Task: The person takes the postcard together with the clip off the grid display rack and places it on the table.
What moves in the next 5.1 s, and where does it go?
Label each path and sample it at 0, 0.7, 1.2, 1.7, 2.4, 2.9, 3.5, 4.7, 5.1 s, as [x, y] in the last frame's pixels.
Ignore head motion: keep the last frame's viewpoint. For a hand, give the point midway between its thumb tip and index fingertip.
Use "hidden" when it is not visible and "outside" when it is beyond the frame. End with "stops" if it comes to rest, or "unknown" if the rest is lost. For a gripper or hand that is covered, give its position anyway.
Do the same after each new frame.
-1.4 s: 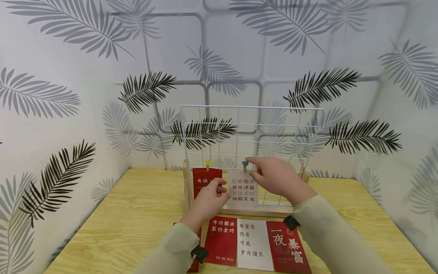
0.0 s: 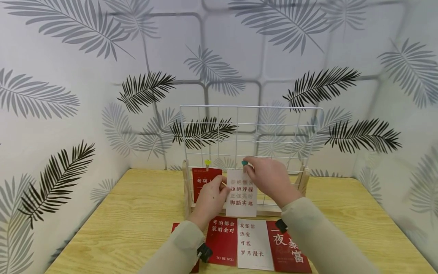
white postcard with red and gray text: [242, 193] [240, 192] [240, 194] [239, 195] [237, 195] [228, 197] [211, 195] [167, 192] [155, 189]
teal heart clip: [245, 164] [245, 165] [244, 166] [244, 168] [247, 167] [254, 169] [269, 174] [319, 188] [332, 198]
left hand: [231, 181] [230, 180] [230, 181] [230, 181] [227, 181] [218, 184] [201, 183] [161, 181] [148, 179]
right hand: [242, 162] [243, 162] [244, 162] [244, 164] [247, 162] [253, 166] [267, 169] [314, 180] [324, 190]

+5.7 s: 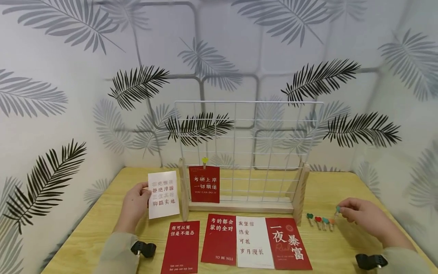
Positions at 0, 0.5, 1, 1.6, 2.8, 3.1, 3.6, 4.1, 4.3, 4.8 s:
white postcard with red and gray text: [164, 194] [166, 198] [168, 200] [167, 200] [160, 207] stops
teal heart clip: [337, 211] [339, 220] [336, 223] stops
left hand: [157, 183] [159, 186] [164, 187] [164, 189] [161, 184] [165, 181] [169, 176] [177, 174] [183, 176] [194, 178]
right hand: [329, 201] [331, 211] [328, 212] [327, 213] [326, 207] [326, 204] [319, 198] [298, 192] [279, 191] [245, 184]

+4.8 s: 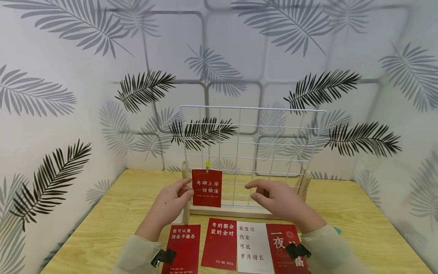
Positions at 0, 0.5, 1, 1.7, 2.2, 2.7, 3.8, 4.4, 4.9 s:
yellow heart clip: [208, 165] [208, 165] [208, 165] [208, 165] [208, 165] [207, 166] [210, 168] [214, 168] [223, 168]
right hand: [247, 188] [225, 179] [214, 165] [209, 162] [210, 161] [209, 163] [212, 165] [216, 164] [224, 164]

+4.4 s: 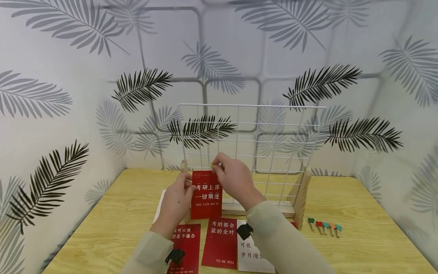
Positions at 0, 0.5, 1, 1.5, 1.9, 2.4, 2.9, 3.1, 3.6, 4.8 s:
red "YOU CAN DO IT" postcard: [207, 194] [206, 195] [196, 195] [184, 198] [172, 202] [154, 208] [138, 218] [136, 221] [131, 226] [133, 238]
yellow heart clip: [213, 167] [222, 167] [242, 172] [263, 181] [286, 187] [311, 194] [337, 211] [347, 218] [353, 232] [349, 233]
left hand: [198, 178] [197, 178] [187, 178] [176, 181] [165, 184] [149, 189] [135, 197] [133, 200] [129, 205] [133, 217]
right hand: [215, 163] [223, 163] [240, 166] [260, 174] [282, 179] [304, 185] [328, 200] [336, 205] [341, 219] [336, 220]

